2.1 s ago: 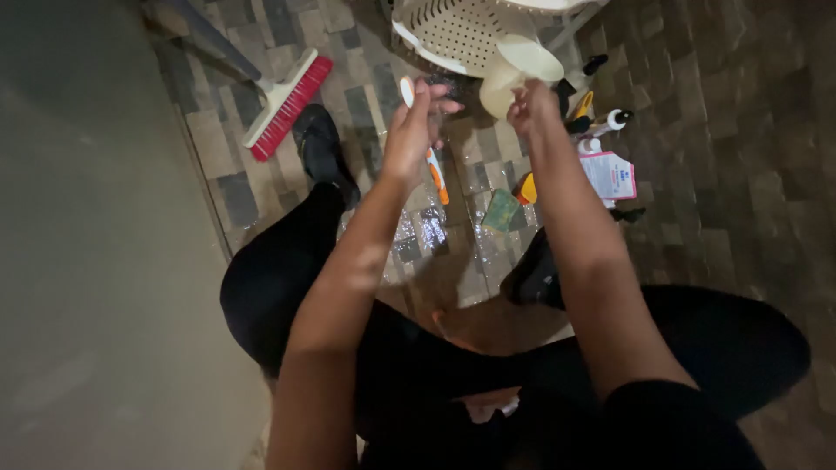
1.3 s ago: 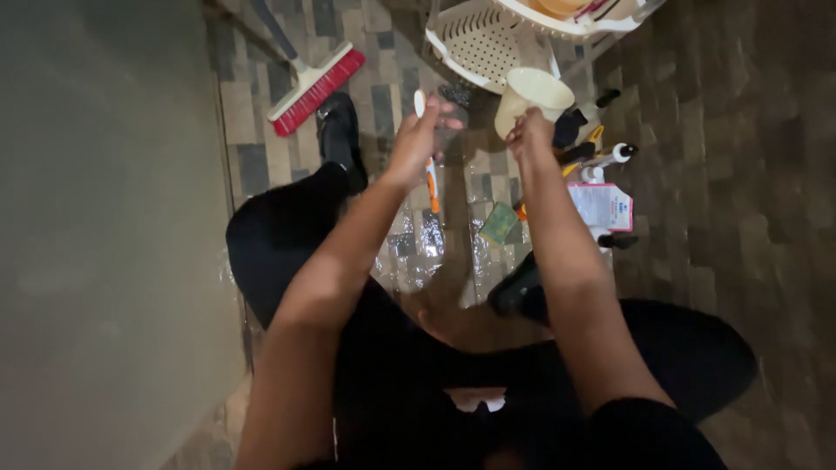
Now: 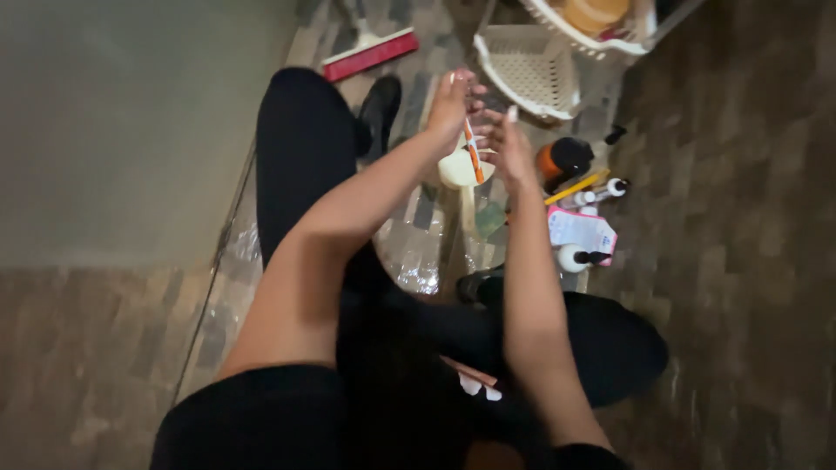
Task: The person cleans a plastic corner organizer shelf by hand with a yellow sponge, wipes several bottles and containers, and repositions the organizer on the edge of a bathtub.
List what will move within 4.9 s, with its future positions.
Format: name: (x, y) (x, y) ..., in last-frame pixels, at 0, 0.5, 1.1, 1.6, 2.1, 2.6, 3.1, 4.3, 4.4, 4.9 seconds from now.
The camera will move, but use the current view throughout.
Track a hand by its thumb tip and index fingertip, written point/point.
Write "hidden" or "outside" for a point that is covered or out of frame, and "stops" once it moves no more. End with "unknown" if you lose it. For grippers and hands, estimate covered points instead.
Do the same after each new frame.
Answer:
orange and white toothbrush: (470, 141) (501, 137) hidden hidden hidden hidden (502, 58) (499, 82) (499, 81) (479, 69)
white tiered plastic corner shelf: (562, 42) (562, 42) (568, 37) (537, 10) (533, 4) (542, 13) (544, 20) (551, 30) stops
left hand: (461, 79)/(470, 80) (481, 58)/(481, 48) (498, 35)/(492, 12) (505, 11)/(503, 15) (498, 22)/(495, 1) (462, 43)/(465, 25) (460, 57)/(465, 39) (444, 63)/(447, 50) (445, 62)/(449, 49) (446, 70)/(447, 59)
right hand: (507, 115)/(485, 113) (500, 146)/(497, 141) (561, 103)/(575, 99) (561, 86)/(577, 81) (533, 91)/(540, 81) (531, 68)/(532, 54) (502, 62)/(501, 51) (493, 91)/(501, 90) (493, 92)/(499, 85) (483, 79)/(484, 79)

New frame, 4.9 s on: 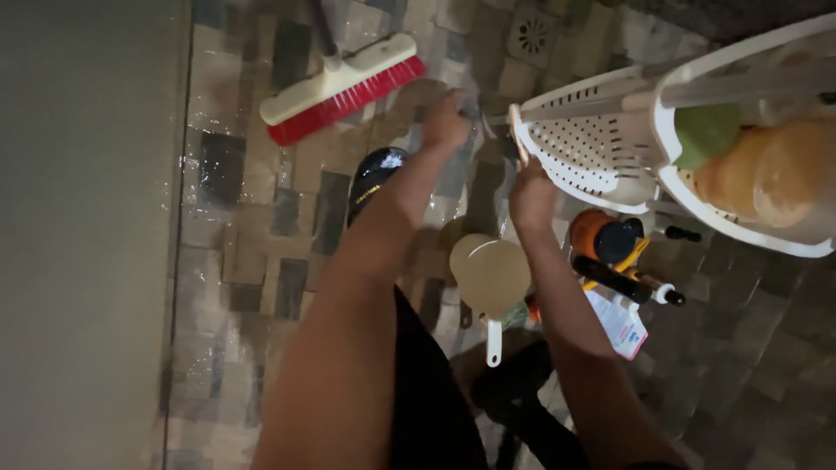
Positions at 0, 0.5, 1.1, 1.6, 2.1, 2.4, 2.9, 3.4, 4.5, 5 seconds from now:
orange and white toothbrush: (521, 144) (520, 150) (553, 197) (555, 198) (581, 214) (553, 197) hidden hidden hidden hidden
white tiered plastic corner shelf: (666, 157) (668, 162) (668, 168) (674, 165) (668, 170) (671, 174) (670, 167) (678, 155) (666, 168) (670, 167)
left hand: (463, 113)/(465, 92) (499, 125)/(511, 90) (556, 125)/(551, 108) (555, 122)/(549, 109) (547, 124)/(544, 107) (552, 124)/(545, 110) (547, 124)/(549, 110) (548, 121)/(546, 108) (539, 122)/(537, 108) (541, 123)/(540, 105)
right hand: (528, 166)/(528, 161) (525, 173)/(525, 170) (548, 218)/(541, 225) (554, 224)/(550, 229) (575, 232)/(571, 241) (551, 219)/(550, 225) (628, 164)/(628, 161) (631, 162)/(635, 159) (630, 182)/(628, 178) (628, 162)/(626, 156)

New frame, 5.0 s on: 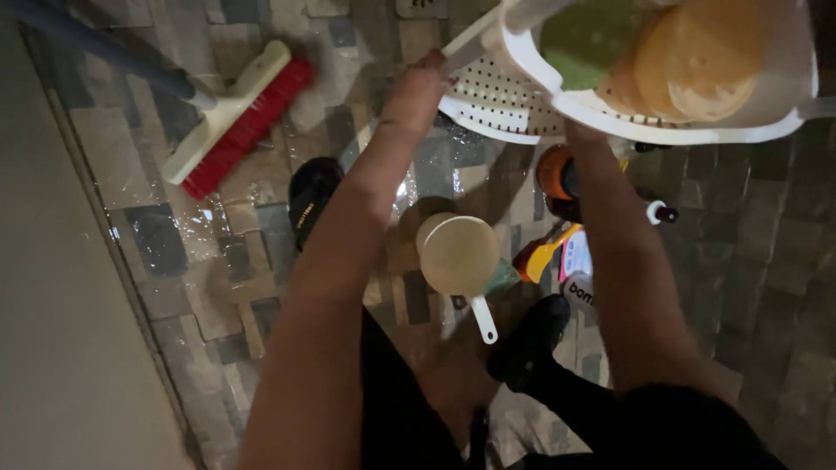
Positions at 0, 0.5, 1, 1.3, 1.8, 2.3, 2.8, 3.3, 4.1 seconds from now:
orange and white toothbrush: hidden hidden hidden (479, 99) (498, 117) (517, 136) (536, 155) hidden hidden
white tiered plastic corner shelf: (601, 81) (594, 82) (596, 76) (599, 81) (598, 78) (592, 88) (592, 112) (518, 108) (454, 74)
left hand: (449, 81)/(442, 61) (451, 83)/(443, 67) (445, 82)/(440, 65) (444, 81)/(446, 65) (443, 80)/(439, 65) (450, 82)/(443, 64) (453, 92)/(429, 76) (427, 135)/(425, 109) (425, 114)/(417, 86)
right hand: (570, 84)/(566, 78) (502, 113)/(495, 97) (506, 96)/(500, 79) (506, 108)/(501, 93) (555, 101)/(559, 84) (565, 111)/(570, 96) (536, 164)/(541, 155) (497, 100)/(488, 98) (485, 77)/(477, 75)

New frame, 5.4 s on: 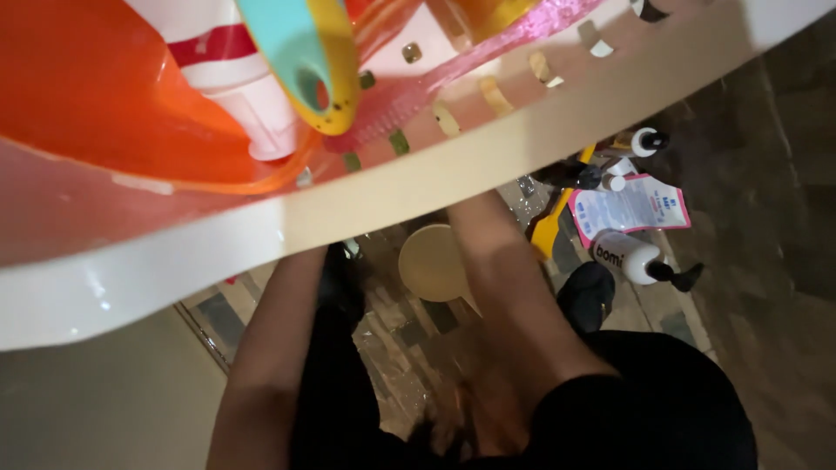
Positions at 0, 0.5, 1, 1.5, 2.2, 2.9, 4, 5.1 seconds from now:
orange and white toothbrush: hidden hidden hidden hidden (466, 188) (438, 176) (455, 191) (427, 252)
white tiered plastic corner shelf: (366, 137) (371, 146) (376, 145) (415, 101) (469, 98) (467, 87) (472, 86) (429, 124)
left hand: (335, 169)/(323, 155) (328, 170)/(316, 157) (323, 168)/(312, 158) (366, 166)/(355, 160) (371, 169)/(361, 155) (369, 163)/(362, 152) (370, 176)/(357, 158) (435, 247)/(453, 241)
right hand: (417, 101)/(415, 97) (433, 116)/(432, 108) (444, 117)/(446, 108) (486, 148)/(491, 141) (482, 205)/(484, 203) (449, 204)/(450, 191) (477, 208)/(479, 203) (441, 266)/(428, 278)

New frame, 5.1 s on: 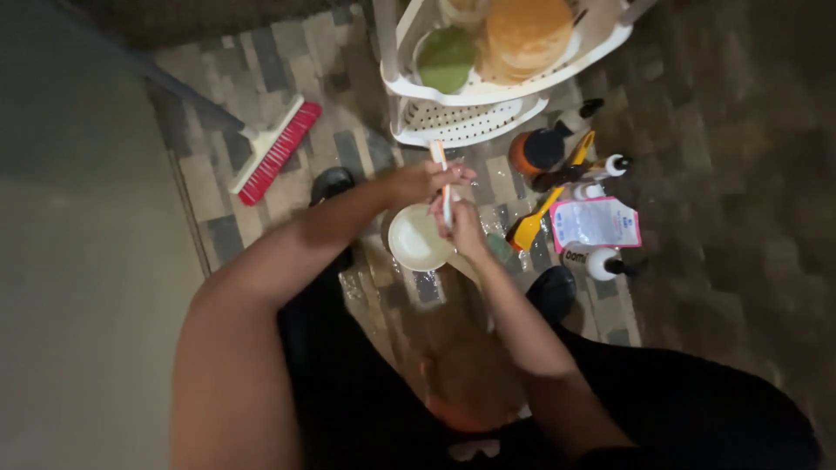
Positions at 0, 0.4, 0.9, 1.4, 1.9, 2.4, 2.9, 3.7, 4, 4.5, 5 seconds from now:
cream plastic water dipper: (418, 238) (437, 240) (457, 209) (490, 144) (483, 165) (508, 199) (497, 169) (519, 160) outside outside outside
orange and white toothbrush: (444, 185) (419, 262) (395, 280) (407, 262) (394, 258) (390, 255) (384, 256) (438, 252) (669, 302) outside outside
left hand: (456, 172)/(467, 179) (431, 224)/(445, 233) (388, 236)/(410, 236) (391, 218)/(416, 212) (378, 215)/(402, 209) (377, 214)/(396, 207) (344, 215)/(384, 202) (406, 204)/(447, 195) (683, 270)/(718, 275) outside outside
right hand: (450, 203)/(435, 215) (446, 262)/(441, 270) (451, 233)/(446, 230) (469, 174)/(470, 169) (498, 136)/(497, 125) (489, 178)/(490, 170) (454, 165)/(456, 160) (504, 242)/(512, 210) (830, 346)/(820, 299) outside outside

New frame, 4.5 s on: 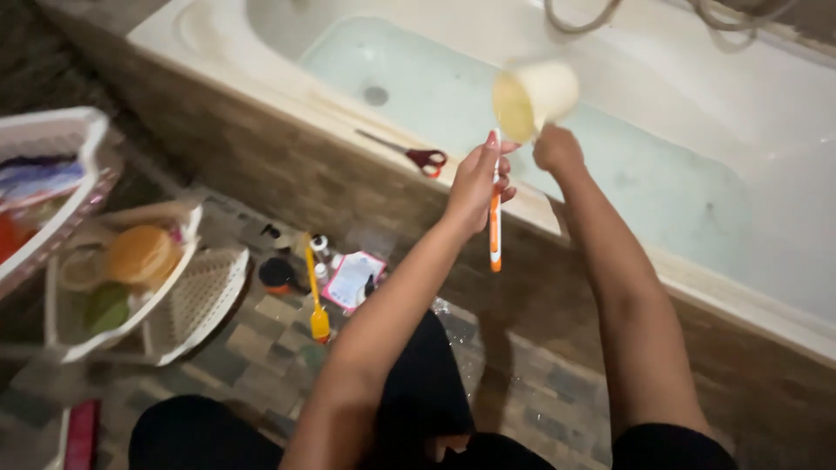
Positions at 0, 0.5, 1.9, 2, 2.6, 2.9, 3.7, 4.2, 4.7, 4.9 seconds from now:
cream plastic water dipper: (534, 99) (511, 162) (251, 346) (249, 369) (257, 376) stops
orange and white toothbrush: (495, 206) (502, 183) (170, 443) (162, 452) outside outside outside outside (177, 469) (179, 454)
left hand: (492, 134)/(517, 147) (492, 122)/(512, 132) (93, 416)/(126, 392) (91, 430)/(127, 404) (89, 455)/(125, 433) (95, 466)/(126, 447) (112, 450)/(135, 432) (120, 438)/(142, 421) (134, 436)/(143, 420) (131, 437)/(142, 419)
right hand: (539, 143)/(545, 137) (505, 179)/(508, 186) (313, 353)/(317, 353) (295, 375)/(298, 377) (286, 370)/(292, 371) (253, 361)/(247, 371) (260, 361)/(255, 363) (235, 276)/(225, 273) (262, 375)/(255, 379) (263, 368)/(254, 375)

